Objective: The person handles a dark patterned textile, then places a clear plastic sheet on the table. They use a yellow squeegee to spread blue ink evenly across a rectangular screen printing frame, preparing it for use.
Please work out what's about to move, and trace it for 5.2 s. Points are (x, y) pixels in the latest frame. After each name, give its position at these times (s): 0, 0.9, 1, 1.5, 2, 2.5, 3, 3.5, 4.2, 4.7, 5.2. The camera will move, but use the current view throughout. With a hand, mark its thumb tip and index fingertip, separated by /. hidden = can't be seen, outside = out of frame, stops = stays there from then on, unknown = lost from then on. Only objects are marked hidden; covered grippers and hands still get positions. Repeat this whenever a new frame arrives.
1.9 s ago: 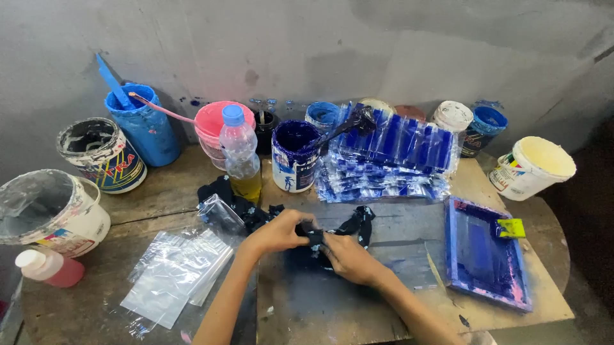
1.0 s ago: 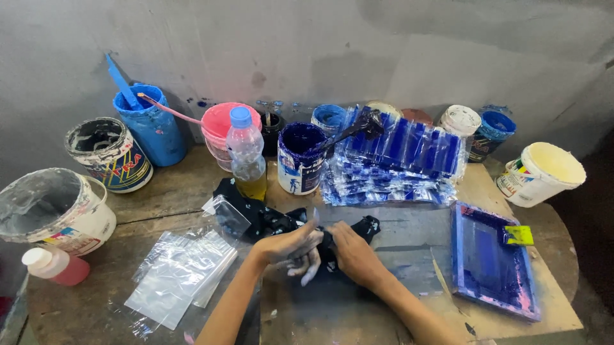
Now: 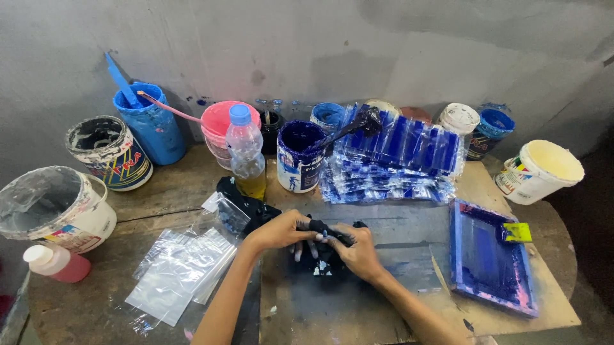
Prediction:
dark floral cloth: (321, 247) (324, 235) (325, 233) (318, 251) (320, 246) (315, 236) (325, 239) (331, 248) (323, 243) (331, 249) (315, 255)
left hand: (322, 239)/(328, 241) (297, 190)/(312, 186) (295, 191)/(312, 185) (319, 217)/(341, 200) (301, 193)/(332, 188) (256, 163)/(292, 166) (298, 190)/(328, 194) (341, 255)/(360, 207) (310, 212)/(311, 175) (348, 269)/(349, 198) (288, 183)/(304, 192)
right hand: (321, 237)/(322, 231) (352, 220)/(345, 209) (348, 223)/(351, 208) (323, 250)/(322, 230) (323, 245)/(323, 241) (346, 230)/(343, 233) (332, 242)/(329, 218) (345, 234)/(342, 247) (337, 244)/(338, 223) (337, 228)/(324, 243) (333, 242)/(323, 229)

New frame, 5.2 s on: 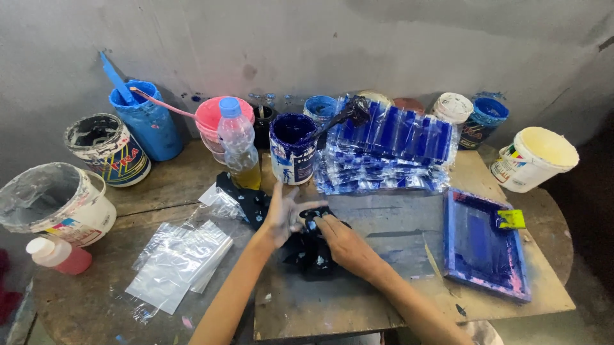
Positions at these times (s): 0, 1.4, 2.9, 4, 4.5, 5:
dark floral cloth: (309, 244) (323, 240) (336, 236) (321, 238) (300, 235) (281, 224)
left hand: (280, 174)/(298, 184) (282, 187)/(308, 164) (264, 185)/(301, 164) (320, 212)/(319, 222) (282, 213)/(279, 201) (256, 209)/(264, 206)
right hand: (326, 231)/(316, 219) (343, 234)/(338, 215) (347, 211)/(354, 199) (330, 220)/(344, 224) (303, 252)/(301, 228) (285, 239)/(281, 219)

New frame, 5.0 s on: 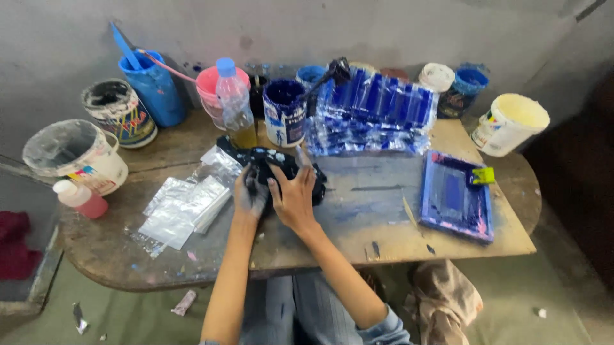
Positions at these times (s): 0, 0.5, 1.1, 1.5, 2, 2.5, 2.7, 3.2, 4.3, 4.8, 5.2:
dark floral cloth: (272, 172) (276, 172) (269, 171) (273, 169) (275, 172) (264, 171) (272, 175) (272, 177) (272, 153) (273, 153) (263, 151)
left hand: (250, 162)/(257, 161) (259, 159)/(271, 161) (261, 150)/(268, 156) (265, 150)/(274, 155) (267, 157)/(268, 162) (244, 145)/(263, 150) (242, 157)/(268, 153) (239, 150)/(277, 161) (266, 131)/(277, 140) (266, 135)/(278, 150) (245, 137)/(256, 145)
right hand: (273, 179)/(270, 165) (259, 185)/(265, 172) (279, 188)/(293, 177) (297, 182)/(277, 186) (257, 207)/(268, 207) (260, 233)/(262, 226) (252, 220)/(283, 223) (302, 209)/(287, 234) (285, 180)/(278, 170) (280, 203)/(269, 209) (282, 196)/(290, 196)

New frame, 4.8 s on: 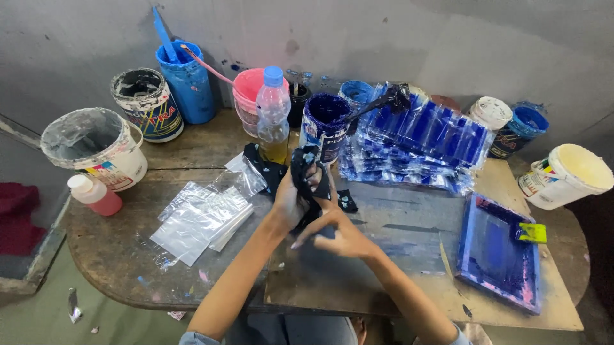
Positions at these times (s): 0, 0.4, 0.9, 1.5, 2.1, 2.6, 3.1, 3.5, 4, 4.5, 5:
dark floral cloth: (305, 177) (295, 172) (306, 184) (287, 171) (309, 195) (291, 174) (319, 191) (316, 193) (312, 190) (304, 189) (224, 157)
left hand: (301, 156)/(311, 174) (278, 155)/(288, 166) (297, 165)/(298, 182) (288, 161)/(287, 170) (298, 185)/(313, 184) (296, 164)/(303, 168) (365, 220)/(384, 213) (369, 219)/(385, 221) (351, 211)/(365, 201) (314, 199)/(310, 177) (197, 152)/(184, 130)
right hand: (312, 243)/(297, 245) (313, 231)/(320, 232) (301, 254)/(306, 246) (391, 208)/(348, 193) (328, 241)/(298, 196) (381, 177)/(352, 152) (373, 179)/(351, 157) (359, 180)/(344, 162) (340, 185)/(331, 167) (320, 196)/(325, 190) (323, 191)/(323, 191)

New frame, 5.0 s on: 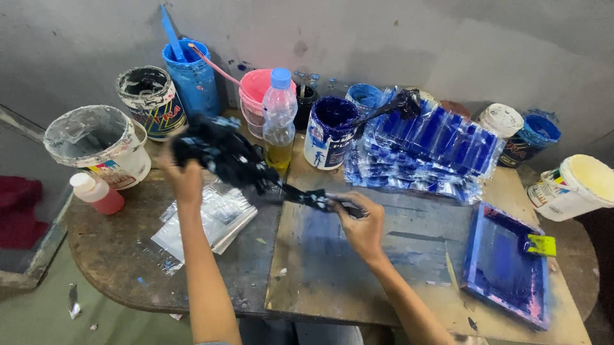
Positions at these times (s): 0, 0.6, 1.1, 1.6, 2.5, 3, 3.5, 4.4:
clear plastic sheet: hidden (202, 223) (206, 217) (176, 132) (329, 234) (362, 283) (388, 253) (405, 239)
left hand: (202, 154)/(190, 131) (207, 163)/(188, 168) (210, 187)/(205, 184) (175, 149)/(155, 158) (315, 232)/(328, 198) (364, 282)/(390, 253) (336, 232)/(341, 215) (352, 253)/(363, 229)
right hand: (330, 199)/(331, 199) (316, 207)/(317, 208) (317, 209)/(323, 196) (422, 260)/(478, 230) (468, 254)/(534, 235) (401, 259)/(402, 264) (432, 238)/(442, 233) (375, 249)/(391, 213)

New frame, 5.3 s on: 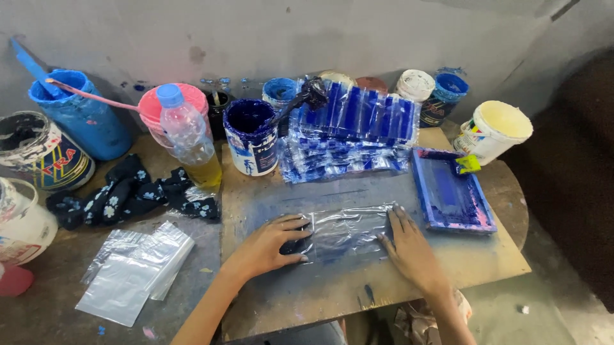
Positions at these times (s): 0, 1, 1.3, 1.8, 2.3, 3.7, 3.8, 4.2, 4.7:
clear plastic sheet: (345, 235) (346, 242) (321, 251) stops
blue screen printing frame: (453, 190) (453, 190) (454, 191) (431, 209) (291, 250) (283, 254) stops
yellow squeegee: (467, 164) (467, 164) (470, 165) (451, 175) (311, 202) (300, 209) stops
ink-covered stirring stick with black wrapped handle: (298, 101) (298, 101) (298, 101) (298, 101) (298, 101) (298, 101) (299, 102) (268, 86) (254, 78)
left hand: (304, 259)/(311, 233) (296, 233)/(300, 216) (282, 219)/(286, 207) (260, 208)/(261, 193) (239, 195)/(238, 193) (244, 189)/(243, 183) (242, 188)/(241, 183) (223, 181)/(234, 176) (216, 178)/(230, 172)
right hand: (379, 235)/(391, 210) (480, 186)/(477, 189) (474, 183)/(475, 184) (456, 200)/(461, 193) (307, 233)/(328, 230) (307, 115)/(340, 83) (306, 105)/(330, 82) (260, 85)/(278, 56) (243, 75)/(262, 40)

